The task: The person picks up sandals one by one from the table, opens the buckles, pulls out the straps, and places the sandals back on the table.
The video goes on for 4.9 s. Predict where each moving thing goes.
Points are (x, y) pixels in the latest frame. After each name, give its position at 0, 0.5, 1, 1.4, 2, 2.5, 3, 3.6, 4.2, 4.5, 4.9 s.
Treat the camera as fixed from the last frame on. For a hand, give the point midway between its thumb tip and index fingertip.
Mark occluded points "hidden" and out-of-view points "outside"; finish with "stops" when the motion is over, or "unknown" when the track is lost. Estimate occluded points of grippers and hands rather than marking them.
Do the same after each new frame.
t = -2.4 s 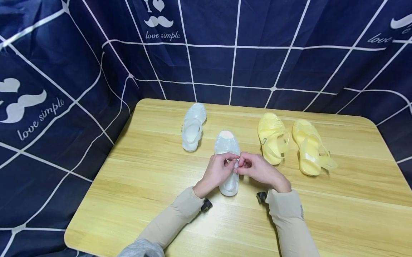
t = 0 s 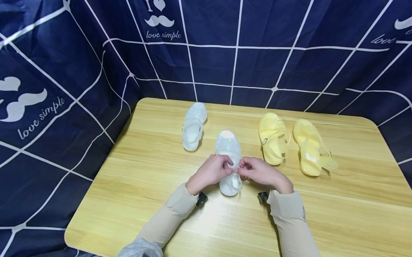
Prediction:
white jelly sandal: (230, 161) (229, 162) (228, 162) (228, 162) (228, 162) (228, 162) (229, 160) (232, 151) (233, 142) (233, 140) (231, 136)
left hand: (239, 170) (235, 169) (232, 167) (232, 167) (233, 167) (232, 171) (232, 169) (232, 153) (232, 150) stops
right hand: (245, 173) (245, 172) (243, 173) (244, 173) (243, 172) (244, 172) (245, 171) (246, 156) (249, 148) (250, 149) (247, 150)

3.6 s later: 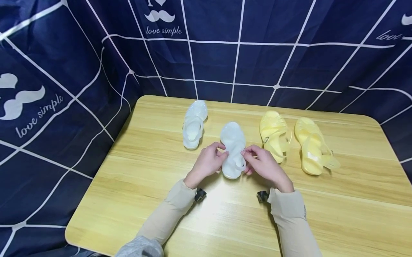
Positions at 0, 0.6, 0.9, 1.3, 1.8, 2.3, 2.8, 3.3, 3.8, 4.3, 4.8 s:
white jelly sandal: (233, 149) (234, 140) (234, 138) (233, 134) (232, 132) (232, 130) stops
left hand: (233, 152) (234, 148) (233, 148) (232, 148) (231, 147) (232, 147) (235, 149) (233, 148) (231, 142) (259, 150) (271, 148)
right hand: (248, 155) (251, 146) (251, 148) (248, 149) (245, 148) (244, 146) (242, 147) (244, 147) (254, 141) (287, 133) (294, 134)

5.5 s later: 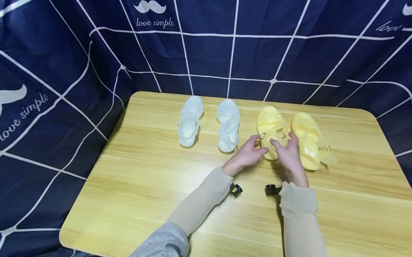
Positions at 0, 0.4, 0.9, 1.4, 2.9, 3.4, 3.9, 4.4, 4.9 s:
yellow jelly sandal: (271, 133) (271, 133) (268, 135) (265, 139) (272, 133) (270, 134) (251, 144) (241, 155) (237, 170)
left hand: (271, 141) (271, 139) (267, 139) (269, 145) (272, 141) (265, 142) (248, 144) (237, 156) (234, 167)
right hand: (290, 134) (291, 134) (284, 137) (280, 139) (293, 130) (293, 128) (273, 133) (259, 143) (256, 157)

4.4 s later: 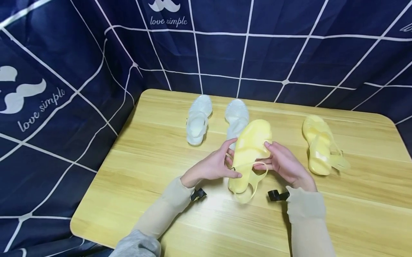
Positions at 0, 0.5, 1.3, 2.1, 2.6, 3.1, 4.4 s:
yellow jelly sandal: (249, 156) (245, 172) (240, 191) (238, 195) stops
left hand: (245, 157) (241, 168) (237, 187) (236, 194) (236, 191) (237, 188) (231, 207)
right hand: (268, 145) (264, 159) (261, 180) (262, 183) (261, 182) (261, 182) (238, 200)

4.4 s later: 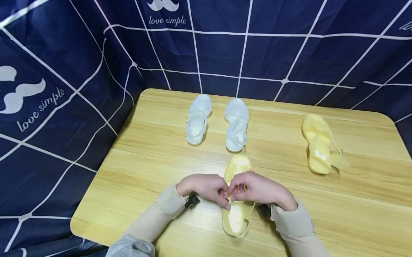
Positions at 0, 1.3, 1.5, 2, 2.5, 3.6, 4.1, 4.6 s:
right hand: (237, 199) (238, 204) (236, 202) (234, 205) (236, 207) (237, 208) stops

